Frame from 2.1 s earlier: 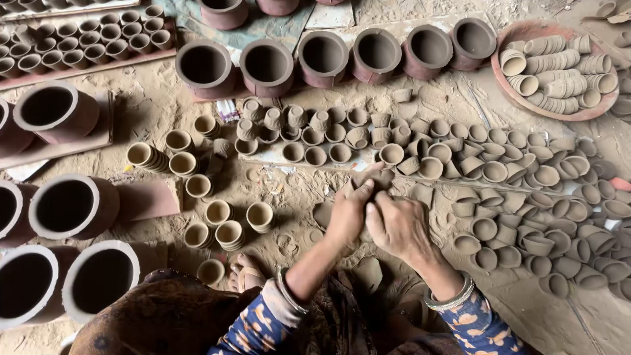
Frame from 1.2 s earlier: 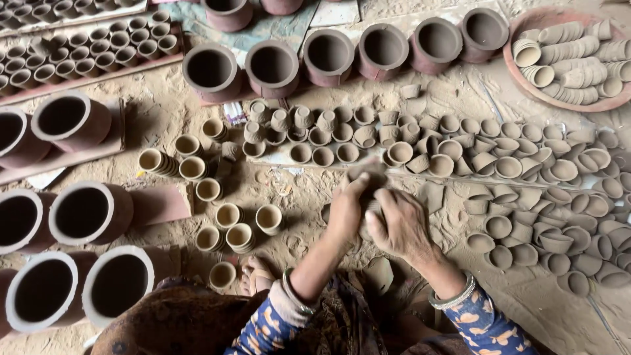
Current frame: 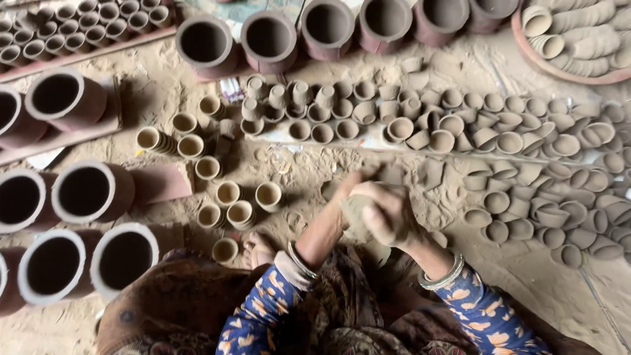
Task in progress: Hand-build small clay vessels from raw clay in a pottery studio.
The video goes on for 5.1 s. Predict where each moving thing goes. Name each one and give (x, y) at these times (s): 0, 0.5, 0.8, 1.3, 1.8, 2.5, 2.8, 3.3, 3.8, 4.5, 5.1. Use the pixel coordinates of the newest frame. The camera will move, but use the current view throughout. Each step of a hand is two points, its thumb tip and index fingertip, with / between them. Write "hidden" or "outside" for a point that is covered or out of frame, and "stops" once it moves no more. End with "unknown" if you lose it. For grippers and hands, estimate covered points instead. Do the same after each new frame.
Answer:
small patterned clay cup: (361, 212) (405, 164) (405, 153) (400, 173) (396, 171) (396, 182) (428, 157) (414, 132) (389, 152) (410, 160) (421, 161)
blue-backed sandpaper sheet: (370, 182) (328, 148) (333, 147) (379, 205) (389, 201) (364, 198) (372, 181) (314, 132) (340, 150) (345, 158) (349, 171)
left hand: (363, 151)/(380, 152) (335, 134)/(335, 114) (342, 142)/(335, 116) (387, 180)/(399, 188) (398, 188)/(401, 175) (398, 208)/(402, 185) (351, 160)/(356, 152) (321, 129)/(327, 125) (332, 147)/(332, 136) (336, 150)/(349, 141) (374, 177)/(375, 138)
right hand: (365, 204)/(357, 198) (423, 139)/(386, 151) (432, 131)/(400, 131) (416, 157)/(402, 146) (404, 159)/(392, 159) (405, 159)/(397, 173) (453, 137)/(429, 133) (390, 143)/(399, 120) (402, 154)/(399, 132) (442, 134)/(403, 136) (443, 139)/(419, 139)

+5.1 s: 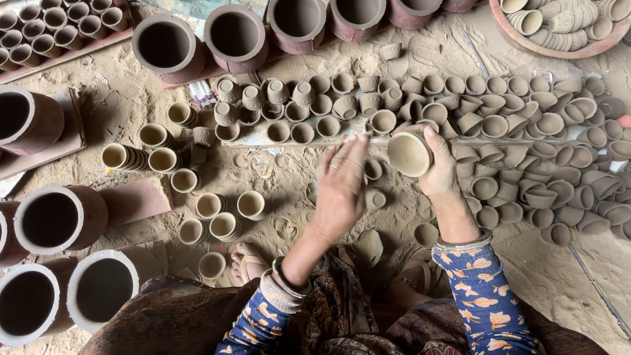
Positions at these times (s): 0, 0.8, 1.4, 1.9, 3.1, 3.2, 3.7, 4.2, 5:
small patterned clay cup: (409, 154) (398, 174) (438, 163) (416, 164) (418, 160) (411, 154) (408, 151) (387, 148) (383, 144)
blue-backed sandpaper sheet: (335, 173) (351, 179) (322, 155) (355, 176) (323, 144) (333, 149) (343, 161) (356, 169) (355, 172)
left hand: (361, 176)/(359, 136) (388, 198)/(409, 173) (322, 154)/(324, 129) (394, 200)/(414, 172) (331, 148)/(324, 118) (335, 151)/(331, 123) (343, 154)/(347, 132) (356, 158)/(358, 131) (342, 152)/(357, 148)
right hand: (431, 130)/(406, 131) (411, 143)/(406, 160) (457, 134)/(420, 141) (424, 140)/(399, 149) (430, 132)/(400, 135) (427, 131)/(398, 131) (430, 130)/(392, 130) (410, 139)/(395, 122) (386, 160)/(379, 143)

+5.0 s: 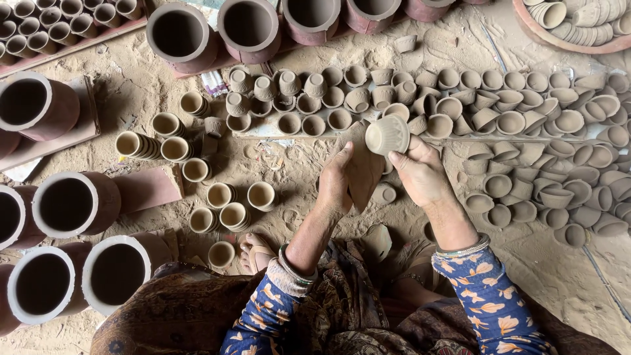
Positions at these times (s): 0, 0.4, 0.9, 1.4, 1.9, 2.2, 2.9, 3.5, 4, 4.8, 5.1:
small patterned clay cup: (387, 136) (380, 138) (351, 151) (330, 160) (222, 175) (214, 179) (219, 186) stops
blue-backed sandpaper sheet: (361, 166) (345, 155) (338, 178) (296, 120) (306, 115) (301, 109) (294, 112) (319, 113) (292, 121) (304, 131) (305, 130)
small patterned clay cup: (366, 175) (366, 175) (366, 175) (366, 175) (366, 175) (366, 175) (366, 175) (362, 165) (363, 143) (392, 146) (402, 143)
left hand: (347, 146)/(363, 142) (354, 148)/(343, 114) (380, 155)/(375, 122) (296, 108)/(292, 79) (314, 127)/(313, 97) (311, 119)/(310, 94) (290, 126)/(291, 93) (315, 122)/(312, 86) (281, 119)/(280, 91) (292, 124)/(294, 97) (293, 125)/(296, 96)
right hand: (392, 154)/(385, 137) (385, 158)/(380, 148) (385, 160)/(381, 160) (350, 166)/(350, 159) (257, 188)/(247, 192) (250, 194)/(237, 192) (408, 146)/(412, 143) (367, 170)/(363, 169) (378, 143)/(366, 134) (409, 118)/(391, 129) (421, 125)/(397, 123)

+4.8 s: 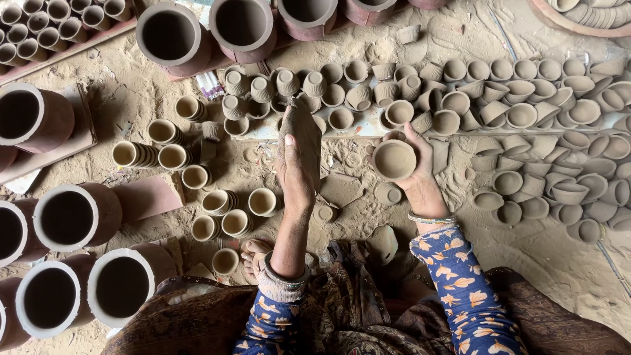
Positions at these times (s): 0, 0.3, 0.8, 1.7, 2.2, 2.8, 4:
blue-backed sandpaper sheet: (303, 143) (304, 150) (312, 158) (325, 151) (334, 149) hidden (313, 191)
small patterned clay cup: (394, 160) (408, 164) (436, 164) (426, 177) (417, 171) (416, 153) (428, 172)
left hand: (289, 137)/(291, 108) (290, 138)/(292, 106) (297, 140)/(299, 107) (310, 138)/(315, 121) (332, 146)/(337, 155) (317, 180)/(310, 175) (335, 164)/(337, 158)
right hand: (411, 123)/(392, 135) (424, 130)/(399, 129) (446, 116)/(417, 127) (434, 121)/(402, 133) (427, 124)/(400, 134) (443, 114)/(411, 126) (424, 124)/(409, 124)

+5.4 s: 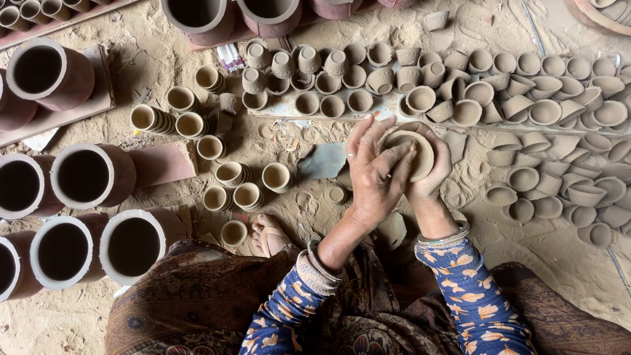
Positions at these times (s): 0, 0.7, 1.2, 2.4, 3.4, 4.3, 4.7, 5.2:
small sandpaper scrap: (402, 151) (414, 156) (404, 149) (412, 157) (404, 150) (411, 156) (406, 152) (400, 148)
right hand: (436, 134)/(404, 128) (436, 140)/(406, 136) (437, 142)/(406, 136) (434, 143)/(408, 138) (432, 144)/(403, 139) (436, 144)/(409, 138) (417, 146)/(404, 138) (421, 143)/(401, 138)

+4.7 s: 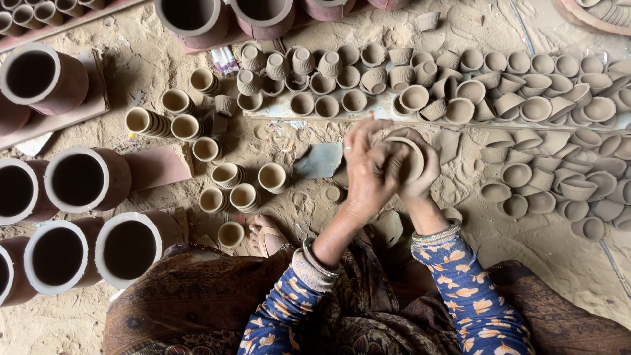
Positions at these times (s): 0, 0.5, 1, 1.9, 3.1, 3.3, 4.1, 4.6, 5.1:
blue-backed sandpaper sheet: (318, 161) (318, 161) (318, 161) (327, 157) (486, 144) (426, 178) (424, 184) (405, 185) (396, 164)
small patterned clay cup: (401, 160) (399, 156) (414, 154) (422, 124) (471, 149) hidden hidden hidden (396, 190)
small sandpaper scrap: (398, 151) (392, 147) (315, 123) hidden hidden hidden hidden hidden hidden
left hand: (405, 153)/(400, 152) (398, 148)/(392, 143) (323, 122)/(326, 123) (318, 175)/(315, 158) (471, 180)/(482, 84) (433, 226)/(471, 194) (441, 221)/(456, 176) (418, 160)/(404, 107) (409, 149)/(416, 112)
right hand: (410, 145)/(397, 137) (414, 142)/(394, 137) (437, 128)/(394, 144) (440, 115)/(436, 109) (457, 137)/(449, 68) (454, 164)/(400, 144) (391, 169)/(383, 156) (400, 176)/(394, 154) (394, 187)/(401, 167)

